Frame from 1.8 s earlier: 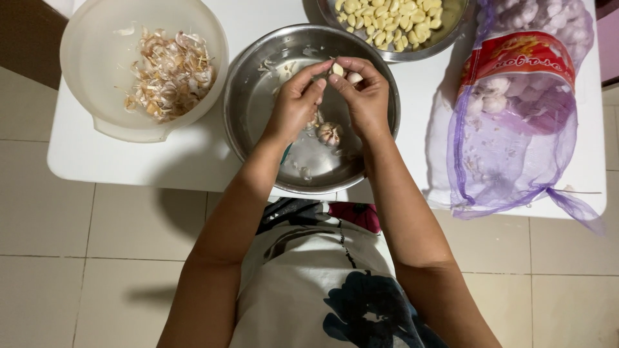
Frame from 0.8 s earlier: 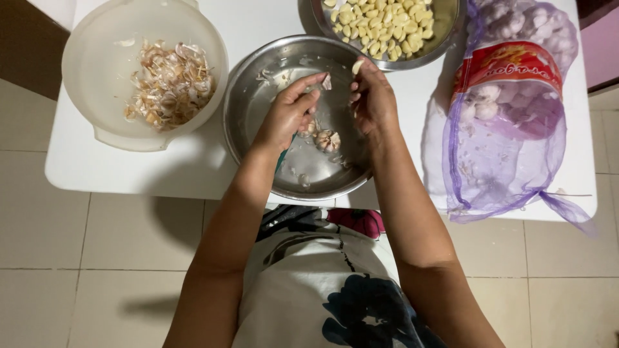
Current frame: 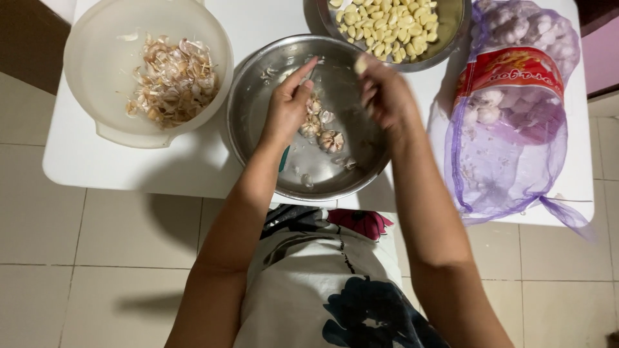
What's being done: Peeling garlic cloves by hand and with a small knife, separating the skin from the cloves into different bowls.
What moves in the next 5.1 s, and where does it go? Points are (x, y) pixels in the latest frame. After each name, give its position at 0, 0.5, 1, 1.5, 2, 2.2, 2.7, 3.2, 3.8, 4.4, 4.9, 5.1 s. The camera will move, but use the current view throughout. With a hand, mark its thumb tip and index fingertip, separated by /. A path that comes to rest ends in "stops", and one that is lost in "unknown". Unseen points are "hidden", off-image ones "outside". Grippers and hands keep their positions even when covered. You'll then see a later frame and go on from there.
small green-handled knife: (288, 145) (288, 149) (311, 105) (309, 101) (307, 101) (307, 101) (308, 102) (302, 134) (308, 113) (292, 104) (295, 110) (296, 113)
garlic clove: (361, 66) (352, 62) (339, 71) (336, 71) (336, 75) (334, 76) (330, 78) (334, 81) (340, 84) (332, 86) (338, 80) (341, 93)
left hand: (310, 82)/(314, 58) (320, 85)/(321, 64) (326, 90)/(329, 65) (326, 94)/(332, 66) (327, 90)/(330, 74) (326, 86)/(328, 79) (325, 86)/(326, 84) (324, 87)/(322, 91) (329, 90)/(329, 91) (309, 76)/(311, 72) (288, 109)/(295, 78) (299, 103)/(289, 84)
right hand: (364, 57)/(356, 60) (353, 66)/(351, 50) (340, 77)/(343, 63) (341, 72)/(335, 63) (336, 76)/(333, 66) (333, 79)/(333, 68) (334, 80)/(329, 70) (342, 80)/(336, 70) (333, 85)/(334, 69) (336, 88)/(330, 71) (345, 82)/(341, 67) (340, 91)/(342, 83)

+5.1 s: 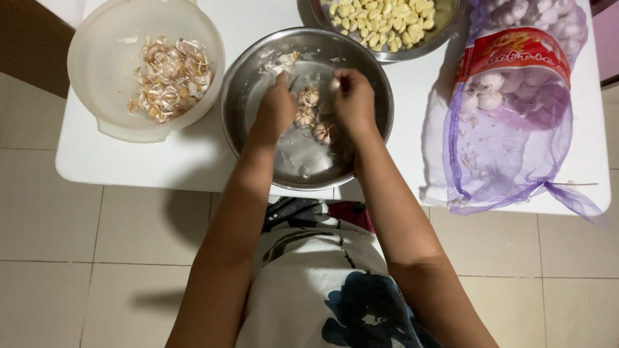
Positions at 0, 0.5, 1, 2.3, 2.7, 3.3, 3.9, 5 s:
small green-handled knife: (288, 104) (291, 110) (288, 102) (284, 106) (289, 108) (291, 110) (288, 107) (306, 100)
garlic clove: hidden (320, 80) (319, 79) (331, 73) (314, 82) (316, 82) (319, 80) (338, 71)
left hand: (294, 97)/(285, 78) (319, 84)/(314, 70) (313, 81)/(317, 75) (308, 81)/(310, 84) (313, 78)/(316, 77) (318, 82)/(318, 72) (310, 78)/(314, 75) (322, 92)/(333, 69)
right hand: (333, 82)/(335, 74) (320, 80)/(321, 70) (331, 74)/(326, 67) (337, 71)/(335, 63) (322, 80)/(321, 73) (324, 89)/(317, 76) (323, 80)/(324, 81) (341, 70)/(337, 59)

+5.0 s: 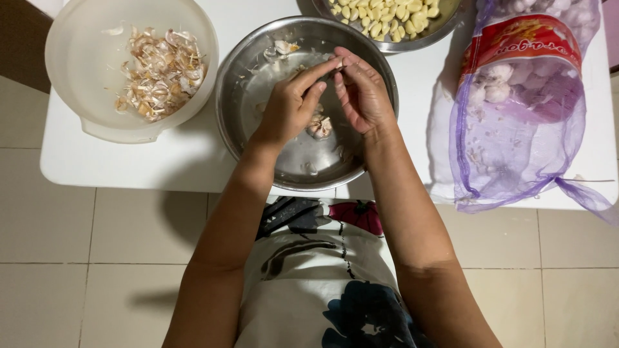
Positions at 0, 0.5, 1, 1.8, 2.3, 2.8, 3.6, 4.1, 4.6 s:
small green-handled knife: (308, 95) (304, 95) (300, 96) (300, 100) (298, 112) (296, 122) (292, 112) (294, 91) (300, 91)
left hand: (324, 87)/(336, 61) (320, 81)/(333, 60) (316, 77)/(323, 50) (320, 78)/(329, 53) (319, 80)/(327, 49) (315, 76)/(325, 56) (300, 72)/(303, 49) (307, 75)/(314, 49) (319, 82)/(326, 50)
right hand: (344, 62)/(339, 50) (340, 66)/(338, 45) (338, 71)/(341, 46) (337, 67)/(338, 50) (335, 67)/(335, 53) (340, 60)/(335, 45) (356, 42)/(346, 53) (330, 64)/(330, 46) (332, 60)/(336, 41)

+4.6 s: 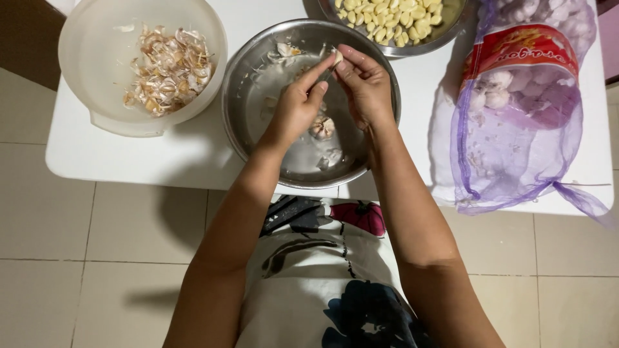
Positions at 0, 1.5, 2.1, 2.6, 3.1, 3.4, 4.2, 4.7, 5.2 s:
small green-handled knife: (307, 95) (316, 98) (315, 98) (311, 98) (303, 117) (303, 120) (304, 123) (300, 125) (312, 123)
garlic clove: (337, 58) (344, 72) (342, 71) (340, 67) (337, 68) (337, 69) (339, 70) (338, 67) (351, 64)
left hand: (325, 87)/(333, 55) (329, 92)/(342, 63) (329, 91)/(340, 63) (326, 87)/(336, 61) (322, 85)/(320, 50) (327, 89)/(333, 60) (326, 87)/(333, 59) (320, 83)/(329, 60) (336, 103)/(350, 82)
right hand: (338, 66)/(342, 47) (348, 70)/(344, 60) (346, 70)/(344, 58) (342, 74)/(346, 53) (338, 77)/(343, 55) (338, 77)/(342, 60) (335, 75)/(340, 57) (345, 67)/(341, 52) (354, 63)/(348, 56)

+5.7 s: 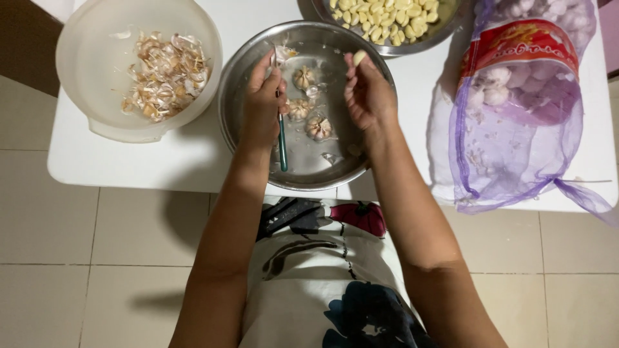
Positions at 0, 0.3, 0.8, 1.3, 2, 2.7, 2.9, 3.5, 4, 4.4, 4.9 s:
small green-handled knife: (280, 118) (278, 117) (286, 117) (284, 122) (287, 120) (288, 116) (288, 115) (291, 107) (287, 108) (289, 110) (307, 96)
orange-skinned garlic clove: hidden hidden hidden hidden (320, 71) (324, 83) (319, 80) (317, 89) (319, 84) (321, 76) (337, 64)
left hand: (278, 70)/(274, 49) (272, 74)/(265, 64) (281, 93)/(277, 78) (311, 73)/(304, 70) (288, 65)/(295, 78) (314, 87)/(311, 81) (321, 89)/(315, 85) (326, 95)/(319, 89) (315, 87)/(316, 75) (318, 82)/(317, 66) (324, 90)/(325, 60)
right hand: (362, 54)/(358, 49) outside (313, 93)/(302, 75) (319, 85)/(308, 64) (324, 76)/(320, 56) (321, 93)/(320, 80) (323, 79)/(323, 75) (322, 86)/(321, 80) (329, 78)/(326, 73) (329, 77)/(323, 71) (338, 69)/(335, 53)

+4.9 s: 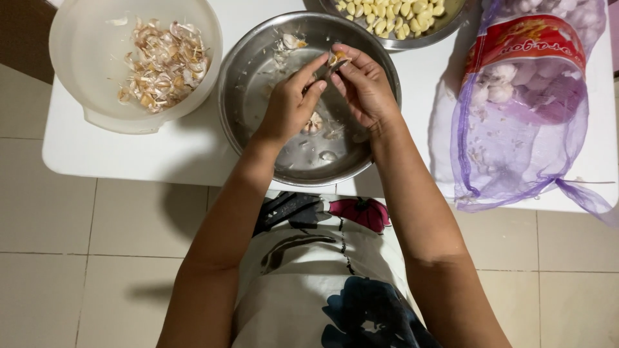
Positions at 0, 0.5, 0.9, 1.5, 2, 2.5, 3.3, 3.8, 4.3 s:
small green-handled knife: (307, 91) (306, 91) (307, 86) (297, 79) (298, 84) (298, 100) (293, 99) (292, 101) (287, 112)
orange-skinned garlic clove: (338, 59) (339, 59) (336, 56) (321, 53) (323, 57) (322, 58) (319, 64) (320, 63) (329, 64)
left hand: (324, 86)/(326, 54) (323, 85)/(330, 54) (323, 78)/(328, 53) (310, 69)/(310, 53) (315, 69)/(315, 57) (313, 68)/(314, 58) stops
right hand: (339, 64)/(336, 47) (339, 61)/(334, 46) (337, 60)/(332, 46) (317, 53)/(316, 41) (319, 58)/(320, 46) (319, 59)/(319, 47) (326, 58)/(321, 48) (327, 59)/(321, 49) (318, 67)/(325, 50)

